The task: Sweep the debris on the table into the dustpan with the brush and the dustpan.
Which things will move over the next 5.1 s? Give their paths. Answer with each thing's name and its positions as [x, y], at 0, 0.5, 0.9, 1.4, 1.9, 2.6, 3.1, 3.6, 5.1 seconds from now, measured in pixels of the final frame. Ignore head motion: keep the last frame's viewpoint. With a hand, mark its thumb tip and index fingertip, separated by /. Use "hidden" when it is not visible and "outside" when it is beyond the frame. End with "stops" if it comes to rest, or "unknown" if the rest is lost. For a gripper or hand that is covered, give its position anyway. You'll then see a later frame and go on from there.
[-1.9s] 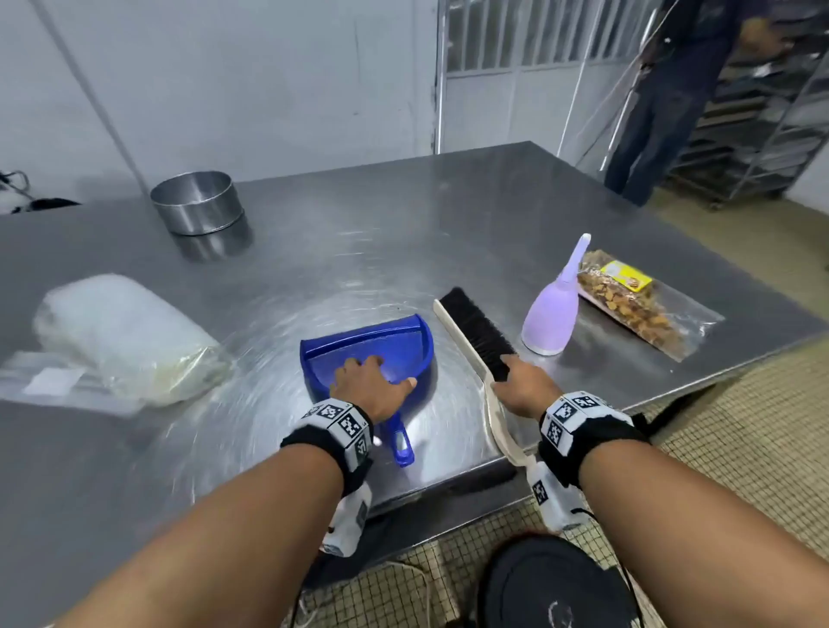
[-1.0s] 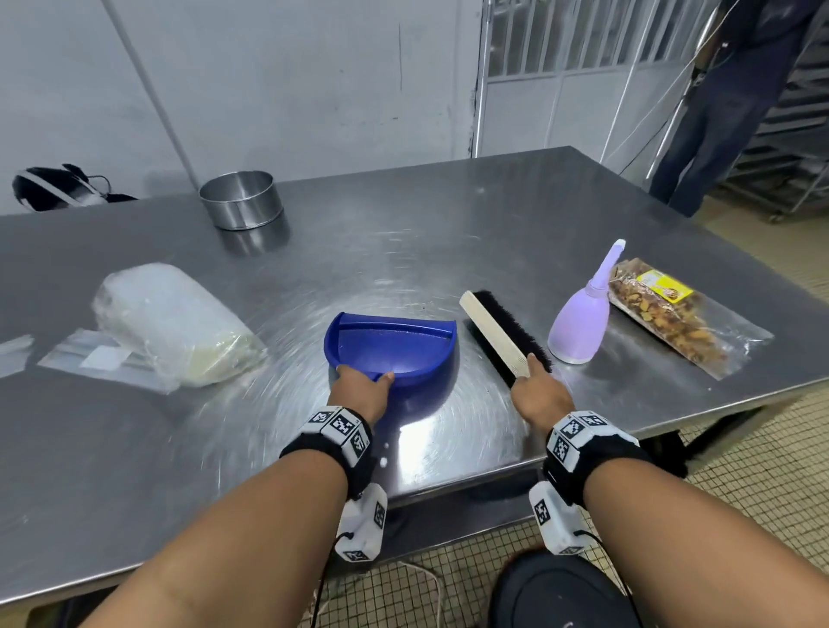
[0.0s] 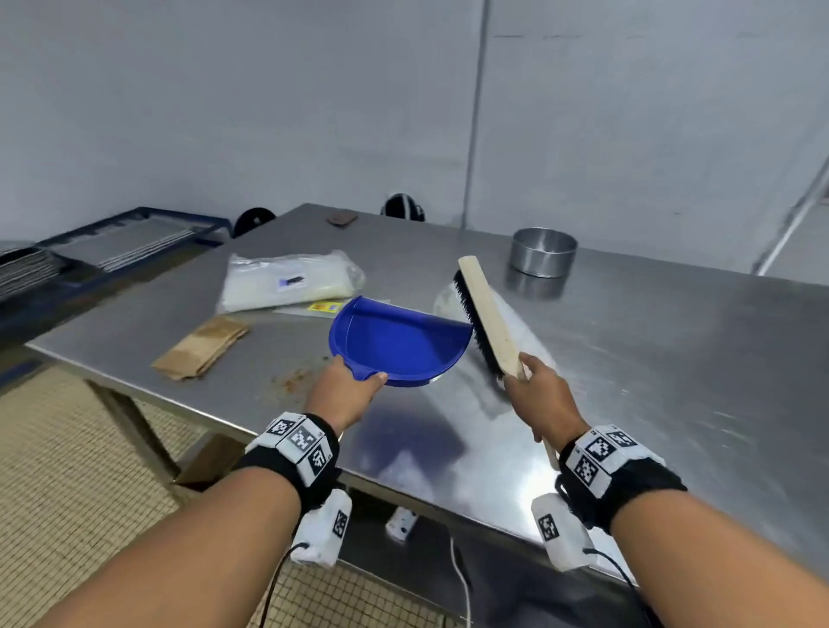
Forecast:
blue plastic dustpan: [398, 343] [266, 356] [226, 386] [176, 449] [180, 485] [218, 466] [220, 465] [223, 474] [256, 480]
cream hand brush with black bristles: [488, 321] [355, 325] [345, 322] [323, 314] [315, 321] [313, 332] [258, 371] [210, 420] [282, 399]
left hand: [378, 372]/[361, 368] [246, 384]/[233, 382] [190, 417]/[172, 406] [125, 499]/[89, 471] [120, 538]/[93, 502] [182, 514]/[158, 474] [184, 514]/[162, 476] [187, 515]/[166, 481] [228, 526]/[193, 492]
right hand: [503, 378]/[509, 351] [381, 365]/[386, 348] [370, 349]/[374, 338] [349, 336]/[353, 331] [342, 342]/[346, 336] [340, 353]/[343, 343] [296, 385]/[296, 371] [260, 431]/[257, 417] [330, 413]/[320, 400]

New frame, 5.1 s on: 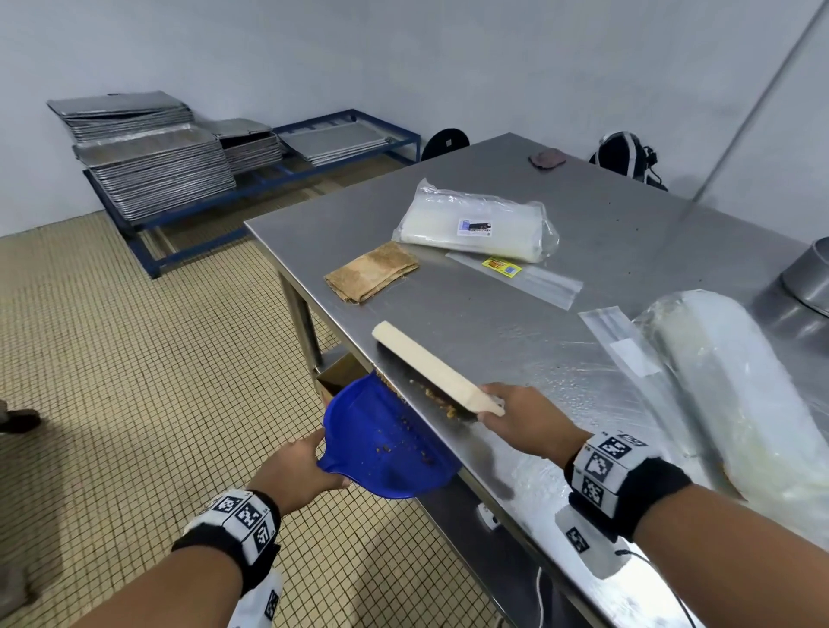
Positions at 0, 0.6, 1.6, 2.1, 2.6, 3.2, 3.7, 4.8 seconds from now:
blue plastic dustpan: [386, 442] [385, 455] [414, 489] [412, 503] [441, 520] [467, 555] [473, 557] [461, 558]
cream hand brush with black bristles: [437, 373] [448, 391] [497, 413] [435, 473] [609, 416] [513, 521] [648, 446] [469, 520]
left hand: [350, 479]/[330, 424] [343, 494]/[332, 440] [375, 536]/[352, 471] [376, 543]/[355, 480] [398, 574]/[373, 502] [433, 613]/[392, 533] [434, 621]/[404, 544] [427, 608]/[397, 530]
right hand: [484, 414]/[475, 389] [495, 441]/[495, 410] [549, 469]/[541, 439] [500, 521]/[488, 483] [664, 480]/[656, 451] [585, 587]/[559, 540] [717, 522]/[709, 486] [533, 588]/[518, 536]

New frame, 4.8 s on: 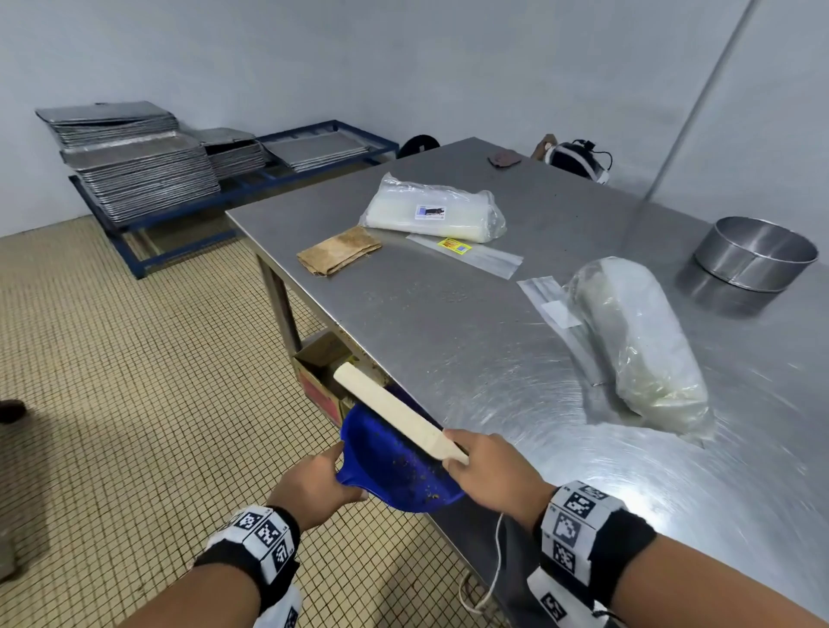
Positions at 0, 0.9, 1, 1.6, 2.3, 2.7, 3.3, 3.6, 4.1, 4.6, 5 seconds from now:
blue plastic dustpan: [400, 458] [366, 404] [364, 400] [362, 388] [351, 378] [351, 377] [326, 351] [324, 348] [328, 353] [331, 361] [331, 365]
cream hand brush with black bristles: [400, 416] [400, 325] [379, 334] [404, 280] [457, 270] [389, 287] [406, 262] [430, 261] [341, 297] [342, 282] [339, 304]
left hand: [369, 492]/[349, 442] [332, 434]/[316, 393] [333, 429]/[311, 387] [333, 414]/[315, 376] [322, 401]/[310, 365] [321, 402]/[308, 365] [299, 373]/[286, 342] [299, 369]/[287, 340] [301, 372]/[290, 343] [304, 383]/[290, 351] [305, 385]/[293, 352]
right hand: [446, 459]/[440, 430] [433, 360]/[431, 347] [417, 365]/[414, 350] [438, 310]/[433, 304] [478, 296]/[482, 293] [421, 313]/[419, 303] [438, 283]/[439, 276] [453, 284]/[454, 282] [379, 318]/[375, 310] [381, 289]/[378, 278] [379, 299]/[372, 294]

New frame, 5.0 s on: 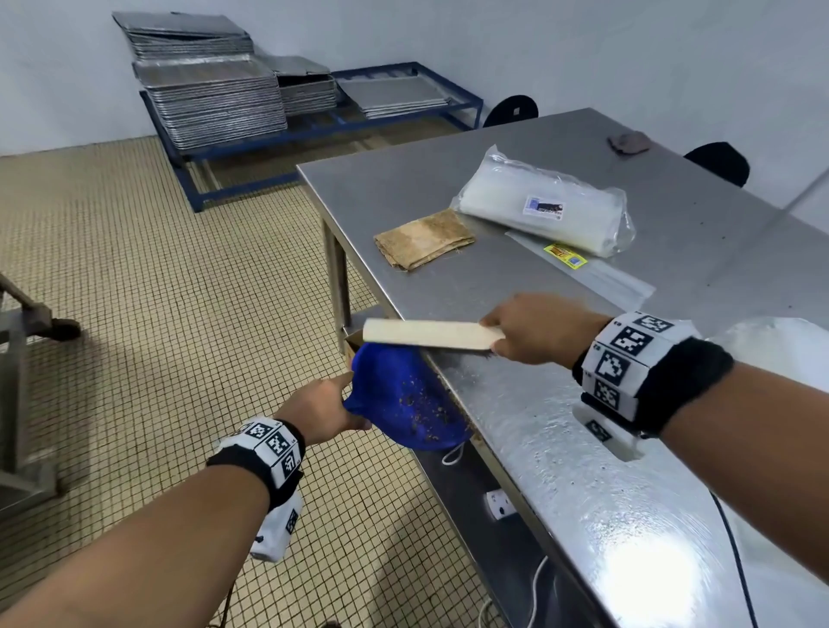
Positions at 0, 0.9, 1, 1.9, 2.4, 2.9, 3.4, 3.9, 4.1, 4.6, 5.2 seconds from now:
blue plastic dustpan: [405, 398] [422, 423] [425, 432] [435, 459] [450, 474] [440, 464] [443, 477] [443, 471] [444, 476] [437, 479] [423, 461]
cream hand brush with black bristles: [435, 335] [466, 346] [462, 376] [479, 403] [490, 468] [495, 422] [482, 501] [483, 427] [473, 454] [460, 473] [437, 465]
left hand: [374, 421]/[362, 370] [382, 454]/[373, 396] [384, 459]/[378, 402] [392, 495]/[380, 428] [407, 506]/[395, 435] [394, 493]/[385, 432] [396, 502]/[386, 436] [394, 500]/[381, 431] [393, 500]/[383, 434] [386, 510]/[381, 444] [384, 491]/[369, 427]
right hand: [493, 343]/[479, 328] [527, 365]/[517, 349] [527, 391]/[517, 375] [555, 438]/[535, 415] [570, 495]/[549, 469] [574, 472]/[552, 420] [554, 536]/[545, 495] [562, 479]/[543, 422] [552, 501]/[529, 442] [545, 507]/[529, 480] [502, 516]/[489, 457]

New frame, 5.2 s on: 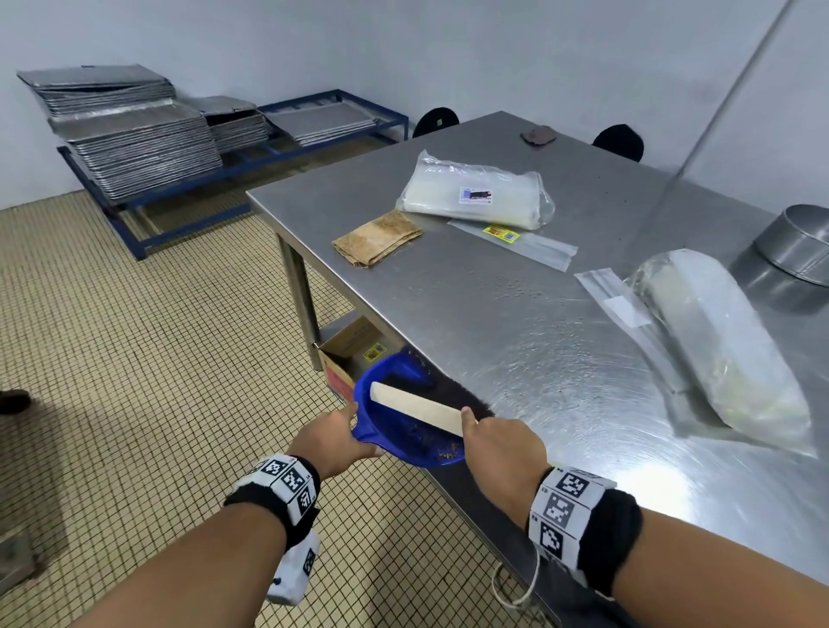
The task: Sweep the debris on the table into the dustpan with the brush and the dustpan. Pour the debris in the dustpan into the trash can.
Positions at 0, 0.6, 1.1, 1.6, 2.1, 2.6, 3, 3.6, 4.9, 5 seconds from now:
blue plastic dustpan: [412, 417] [413, 420] [408, 431] [344, 377] [352, 277] [576, 218] [776, 237] outside hidden hidden
cream hand brush with black bristles: [424, 405] [416, 370] [419, 412] [361, 331] [434, 206] [694, 203] outside outside hidden hidden
left hand: [383, 448]/[360, 400] [386, 447]/[370, 404] [383, 455]/[362, 415] [308, 413]/[281, 368] [307, 314]/[287, 268] [536, 248]/[509, 209] [717, 264]/[687, 221] outside unknown
right hand: [483, 431]/[465, 391] [477, 397]/[458, 360] [472, 436]/[467, 424] [421, 364]/[413, 342] [483, 256]/[486, 222] [722, 270]/[728, 239] outside outside unknown

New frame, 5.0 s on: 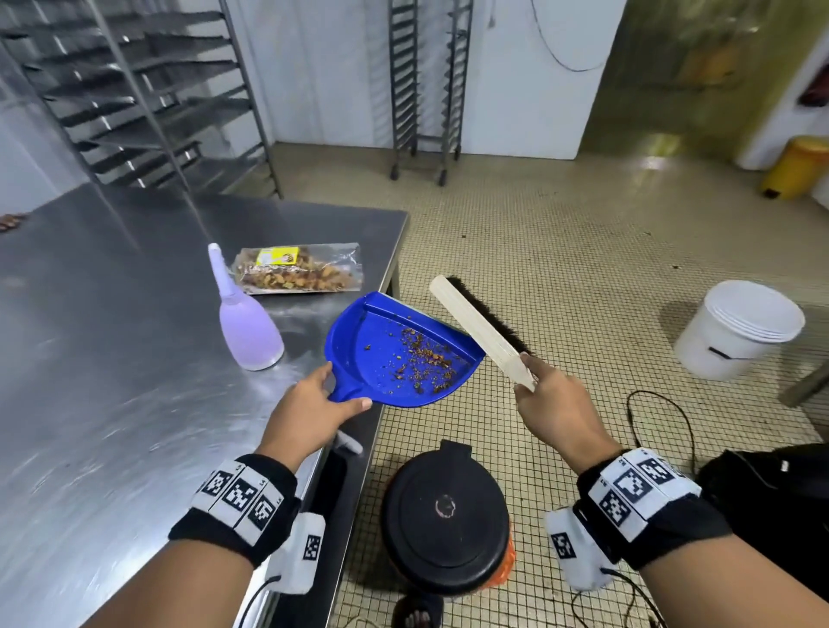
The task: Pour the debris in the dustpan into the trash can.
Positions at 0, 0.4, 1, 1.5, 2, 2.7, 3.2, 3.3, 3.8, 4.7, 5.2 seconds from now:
blue plastic dustpan: [400, 352] [413, 341] [434, 368] [438, 380] [443, 416] [433, 511] [410, 551] [405, 553] [411, 569] [417, 556] [418, 547]
cream hand brush with black bristles: [484, 331] [492, 325] [513, 350] [515, 360] [511, 388] [416, 507] [393, 549] [388, 550] [391, 567] [437, 531] [444, 544]
left hand: [371, 400]/[341, 362] [383, 380]/[360, 349] [405, 410]/[373, 373] [410, 423]/[381, 392] [422, 461]/[375, 418] [406, 565]/[378, 537] [385, 608]/[364, 585] [379, 616]/[359, 593] [391, 625]/[370, 605] [401, 595]/[389, 571] [403, 579]/[386, 564]
right hand: [521, 383]/[523, 353] [525, 374]/[530, 348] [551, 401]/[552, 372] [556, 412]/[555, 380] [554, 441]/[553, 408] [463, 560]/[454, 529] [441, 592]/[430, 566] [437, 597]/[425, 569] [439, 609]/[429, 580] [473, 579]/[465, 555] [484, 584]/[476, 562]

